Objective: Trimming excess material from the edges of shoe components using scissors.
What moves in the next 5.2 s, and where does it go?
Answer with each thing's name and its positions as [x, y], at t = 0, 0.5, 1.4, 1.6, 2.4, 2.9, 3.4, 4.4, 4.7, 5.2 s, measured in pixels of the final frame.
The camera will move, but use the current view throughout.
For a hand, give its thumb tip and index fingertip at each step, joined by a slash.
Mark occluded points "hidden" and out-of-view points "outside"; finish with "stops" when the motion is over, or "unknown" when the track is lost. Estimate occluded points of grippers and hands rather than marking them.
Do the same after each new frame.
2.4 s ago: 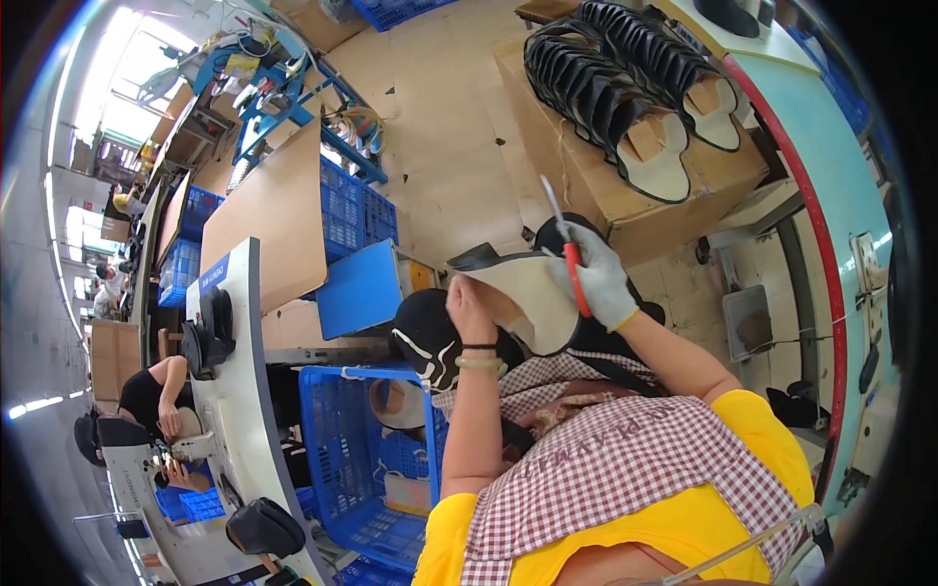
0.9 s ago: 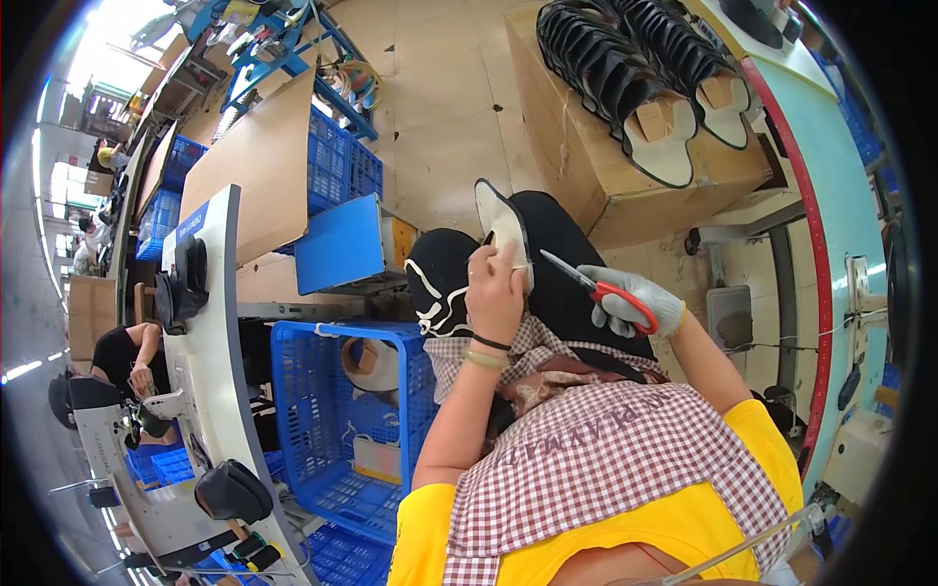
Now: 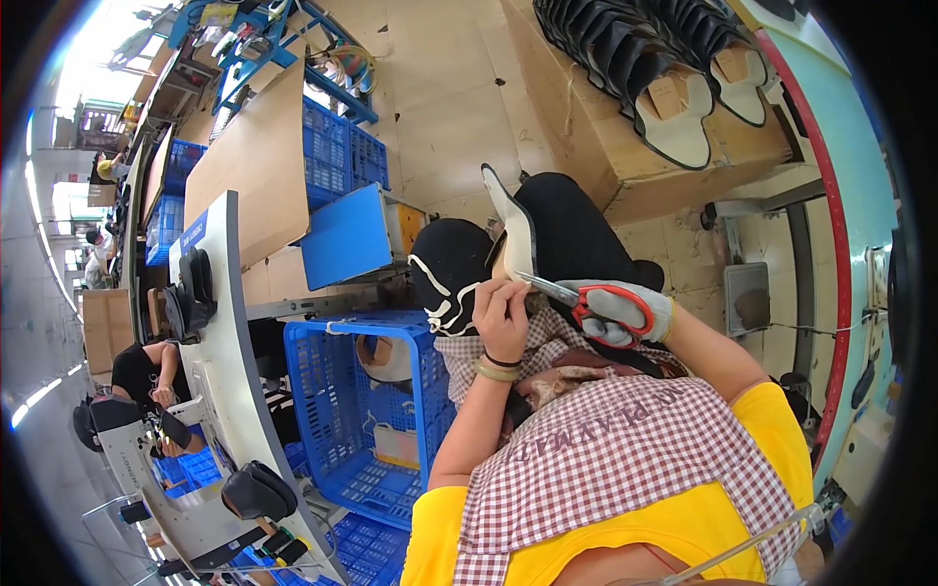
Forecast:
red-handled scissors: [577, 299] [586, 306] [589, 301] [594, 299] [601, 313] [619, 305] [607, 290] [607, 283] [609, 283] [595, 285]
black shoe upper with cream lining: [521, 232] [525, 233] [529, 241] [532, 241] [543, 260] [557, 264] [561, 262] [570, 250] stops
right hand: [594, 297]/[560, 294] [600, 296]/[570, 297] [596, 295]/[581, 283] [600, 289]/[584, 279] [611, 316]/[602, 300] [626, 296]/[610, 292] [606, 288]/[601, 287] [629, 275]/[613, 310] [628, 275]/[612, 303] [605, 279]/[593, 288]

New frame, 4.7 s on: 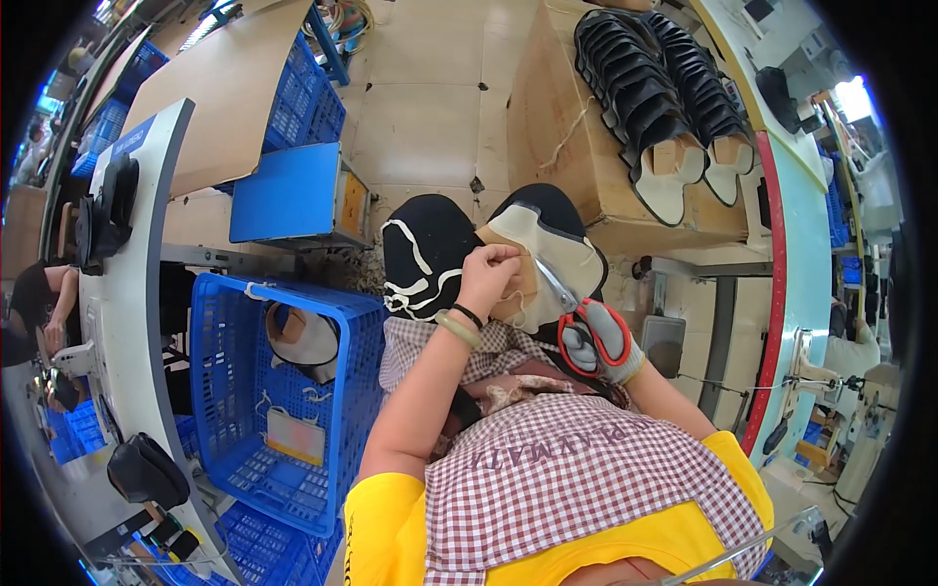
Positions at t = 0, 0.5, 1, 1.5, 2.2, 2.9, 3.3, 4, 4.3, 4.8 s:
red-handled scissors: [575, 306] [564, 305] [572, 282] [556, 265] [533, 261] [520, 277] [516, 283] [577, 296] [600, 291] [621, 266]
black shoe upper with cream lining: [542, 264] [543, 264] [539, 266] [535, 270] [534, 257] [514, 246] [483, 232] [532, 259] [540, 249] [611, 292]
left hand: [519, 259]/[517, 254] [523, 245]/[522, 252] [523, 252]/[525, 254] [529, 262]/[529, 266] [485, 224]/[470, 224] [465, 250]/[464, 261] [487, 276]/[486, 287] [479, 330]/[488, 331] [502, 265]/[504, 232] [585, 363]/[614, 368]
right hand: [596, 302]/[572, 326] [578, 302]/[558, 308] [575, 282]/[572, 292] [559, 263]/[553, 274] [528, 271]/[521, 249] [533, 278]/[508, 263] [537, 279]/[501, 262] [595, 289]/[567, 297] [601, 299]/[587, 301] [601, 247]/[577, 214]

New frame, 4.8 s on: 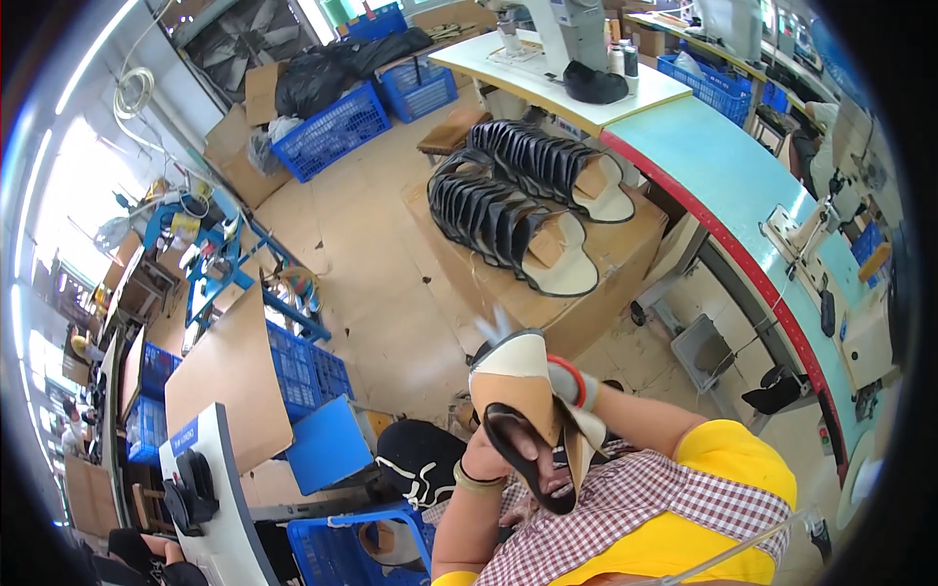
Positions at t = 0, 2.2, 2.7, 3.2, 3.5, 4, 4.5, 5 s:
red-handled scissors: [554, 366] [549, 260] [438, 402] [503, 357] [518, 349] [542, 301] [524, 293] [553, 401]
black shoe upper with cream lining: [525, 403] [571, 172] [596, 200] stops
black shoe upper with cream lining: [387, 542] [379, 550] [371, 473] [483, 421] [504, 405] [511, 382] [466, 399] [457, 398]
left hand: [502, 464]/[525, 456] [386, 557]/[396, 561] [409, 503]/[417, 498] [452, 441]/[448, 432] [468, 401]/[489, 392] [462, 430]/[459, 425] [493, 426]/[495, 426] [487, 428]/[479, 421]
right hand: [524, 369]/[500, 357] [523, 252]/[521, 224] [429, 426]/[420, 402] [492, 390]/[477, 352] [509, 375]/[496, 341] [531, 324]/[528, 302] [506, 307]/[509, 291] [559, 413]/[543, 384]

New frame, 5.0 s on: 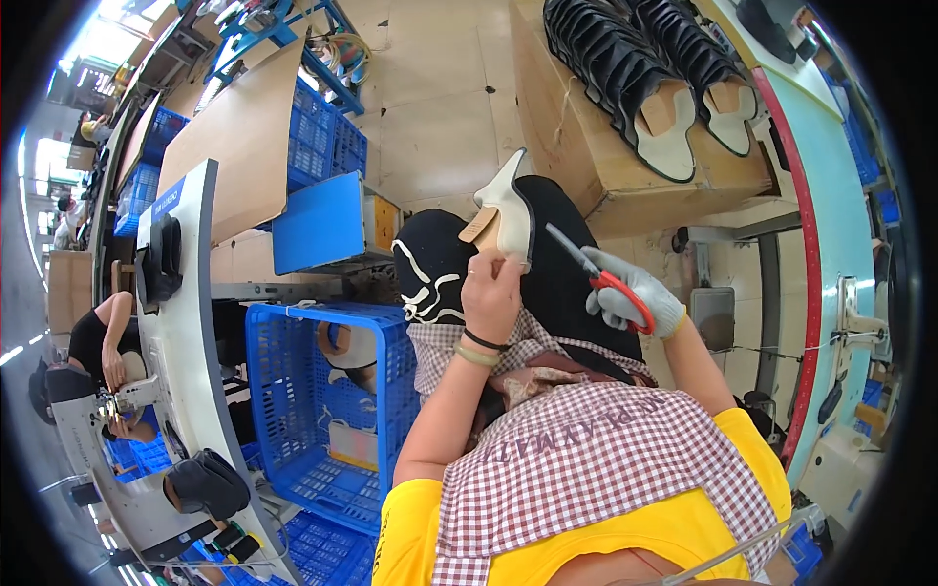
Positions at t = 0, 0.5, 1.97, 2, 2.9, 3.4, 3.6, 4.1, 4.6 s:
red-handled scissors: [598, 277] [577, 295] [563, 310] [565, 310] [577, 295] [582, 316] [581, 314] [583, 305] [585, 299]
black shoe upper with cream lining: [503, 220] [502, 227] [518, 218] [519, 218] [529, 231] [524, 250] [530, 244] [535, 241] [540, 241]
left hand: [513, 269]/[509, 257] [505, 277]/[505, 272] [533, 283]/[535, 285] [536, 286]/[537, 288] [543, 339]/[540, 340] [497, 316]/[492, 309] [534, 280]/[523, 271] [547, 285]/[540, 284] [553, 284]/[544, 284]
right hand: [602, 295]/[593, 252] [583, 303]/[560, 285] [578, 302]/[553, 289] [578, 303]/[554, 290] [583, 294]/[571, 279] [590, 314]/[576, 298] [589, 317]/[575, 297] [592, 309]/[575, 292] [596, 295]/[576, 289]

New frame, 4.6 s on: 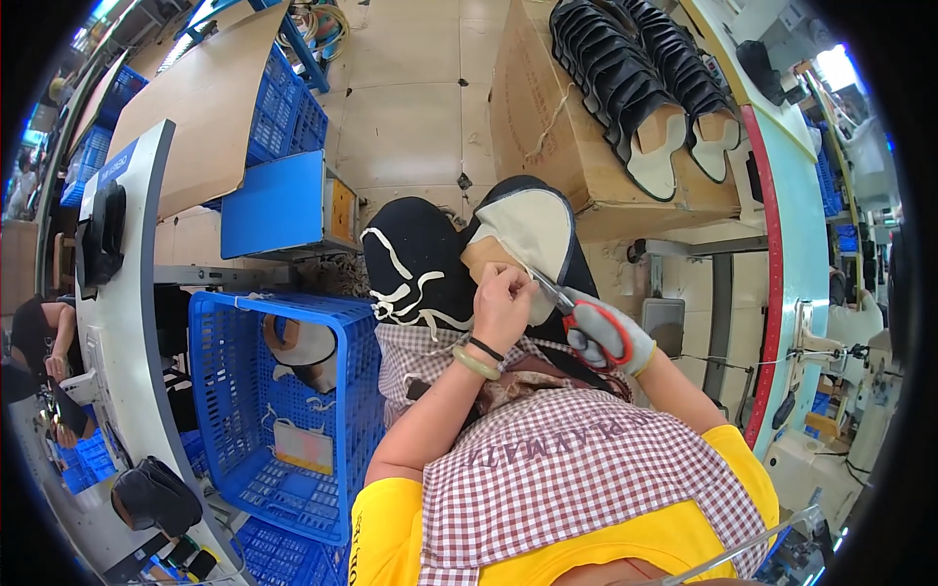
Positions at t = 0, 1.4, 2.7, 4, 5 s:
red-handled scissors: [569, 306] [543, 275] [566, 297] [548, 288] [546, 284]
black shoe upper with cream lining: [525, 243] [523, 234] [545, 246] stops
left hand: [533, 288]/[524, 288] [527, 287]/[514, 286] [526, 235]/[524, 231] [520, 233]/[515, 232] [505, 224]/[515, 227]
right hand: [583, 304]/[558, 295] [553, 268]/[547, 288] [567, 305]/[561, 312] [550, 291]/[534, 293] [543, 289]/[531, 296]

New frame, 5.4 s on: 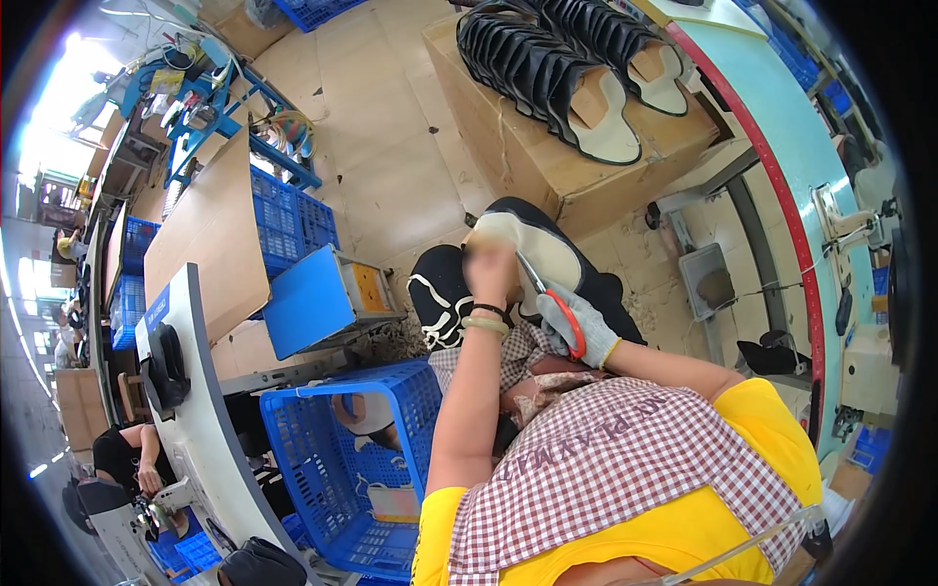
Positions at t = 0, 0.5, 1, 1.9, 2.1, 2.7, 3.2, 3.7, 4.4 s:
red-handled scissors: [544, 292] [544, 287] [550, 290] [547, 284] [551, 276] [550, 265] [543, 253] [539, 253] [530, 255]
black shoe upper with cream lining: [531, 256] [529, 252] [528, 254] [528, 254] [527, 254] [514, 264] stops
left hand: [510, 243]/[512, 250] [505, 243]/[510, 247] [513, 239]/[512, 243] [512, 243]/[514, 246] [511, 242]/[515, 250] [506, 262]/[508, 270] [525, 294]/[525, 297] [492, 243]/[501, 258] [494, 263]/[497, 277]
right hand: [542, 300]/[538, 308] [540, 291]/[534, 303] [549, 293]/[543, 307] [544, 287]/[539, 300] [547, 282]/[539, 286] [549, 270]/[538, 266] [544, 254]/[529, 251] [539, 258]/[541, 267] [533, 256]/[530, 266]

